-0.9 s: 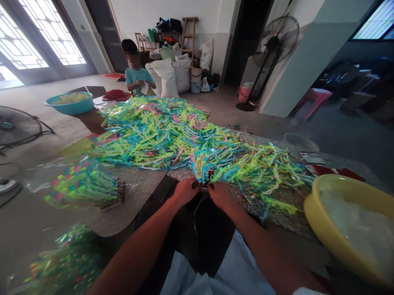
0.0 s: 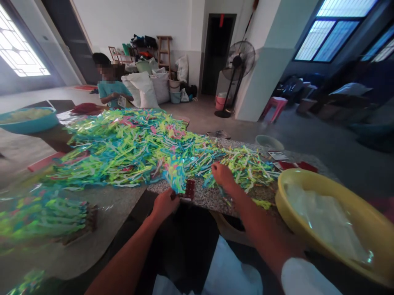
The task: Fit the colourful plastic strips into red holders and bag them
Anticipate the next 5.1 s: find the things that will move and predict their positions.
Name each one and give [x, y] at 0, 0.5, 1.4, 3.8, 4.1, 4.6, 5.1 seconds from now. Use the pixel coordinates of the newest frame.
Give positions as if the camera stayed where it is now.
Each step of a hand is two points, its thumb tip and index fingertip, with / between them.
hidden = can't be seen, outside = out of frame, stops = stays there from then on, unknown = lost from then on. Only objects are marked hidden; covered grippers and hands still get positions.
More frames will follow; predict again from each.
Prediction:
right hand: [212, 170]/[209, 172] [221, 170]/[218, 171] [191, 181]/[193, 185] unknown

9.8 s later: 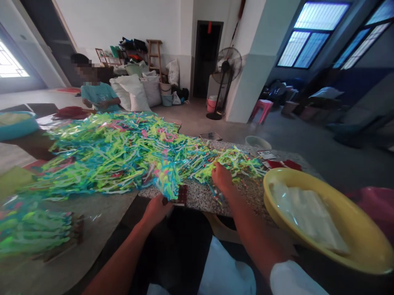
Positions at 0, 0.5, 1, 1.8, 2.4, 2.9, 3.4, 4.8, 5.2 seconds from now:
right hand: [214, 170]/[213, 167] [208, 179]/[209, 179] [199, 196]/[199, 193] [184, 191]/[186, 188] [185, 191]/[187, 190] [182, 191]/[184, 189] [216, 178]/[214, 179] [221, 185]/[222, 186] [199, 187]/[199, 191]

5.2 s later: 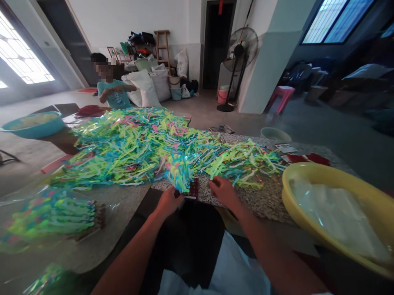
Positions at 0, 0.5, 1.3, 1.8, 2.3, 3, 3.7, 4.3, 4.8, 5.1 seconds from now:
right hand: [210, 181]/[210, 185] [195, 187]/[195, 182] [195, 187]/[195, 184] [230, 199]/[233, 203] [209, 201]/[209, 207] [195, 191]/[195, 191] [197, 190]/[196, 192] [193, 191]/[194, 186] [191, 191]/[192, 185] [219, 179]/[217, 180]

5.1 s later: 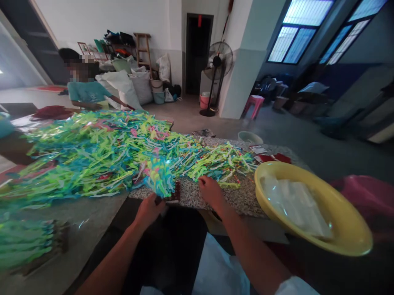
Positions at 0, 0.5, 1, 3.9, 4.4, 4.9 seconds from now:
red holder with colourful strips: [163, 180] [160, 182] [167, 190] hidden hidden [168, 179]
left hand: [163, 201]/[161, 201] [160, 199]/[156, 204] [166, 211]/[166, 210] unknown
right hand: [200, 183]/[198, 184] [205, 186]/[204, 183] [187, 167]/[188, 170] outside outside outside

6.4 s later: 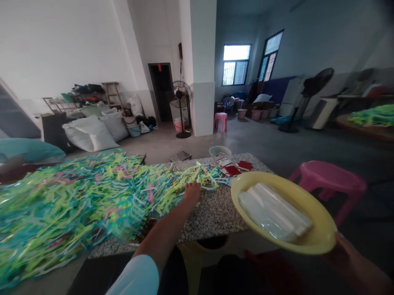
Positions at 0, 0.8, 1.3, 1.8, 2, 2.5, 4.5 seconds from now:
red holder with colourful strips: [129, 223] [129, 223] [129, 223] [137, 223] [139, 222] [140, 222] hidden
lime green plastic strip: hidden [162, 284] [153, 262] [156, 224] [154, 219] [154, 219] hidden
left hand: [200, 190]/[201, 187] [142, 284]/[149, 275] [110, 264]/[116, 247] [136, 247]/[137, 243] [141, 247]/[140, 246] [142, 245]/[141, 247] unknown

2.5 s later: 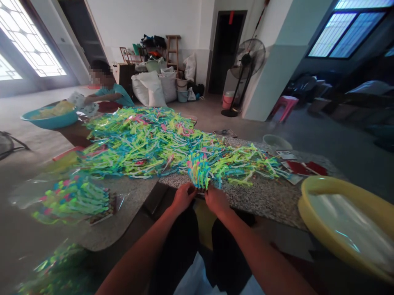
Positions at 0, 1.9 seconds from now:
right hand: [207, 191]/[208, 189] [247, 203]/[246, 197]

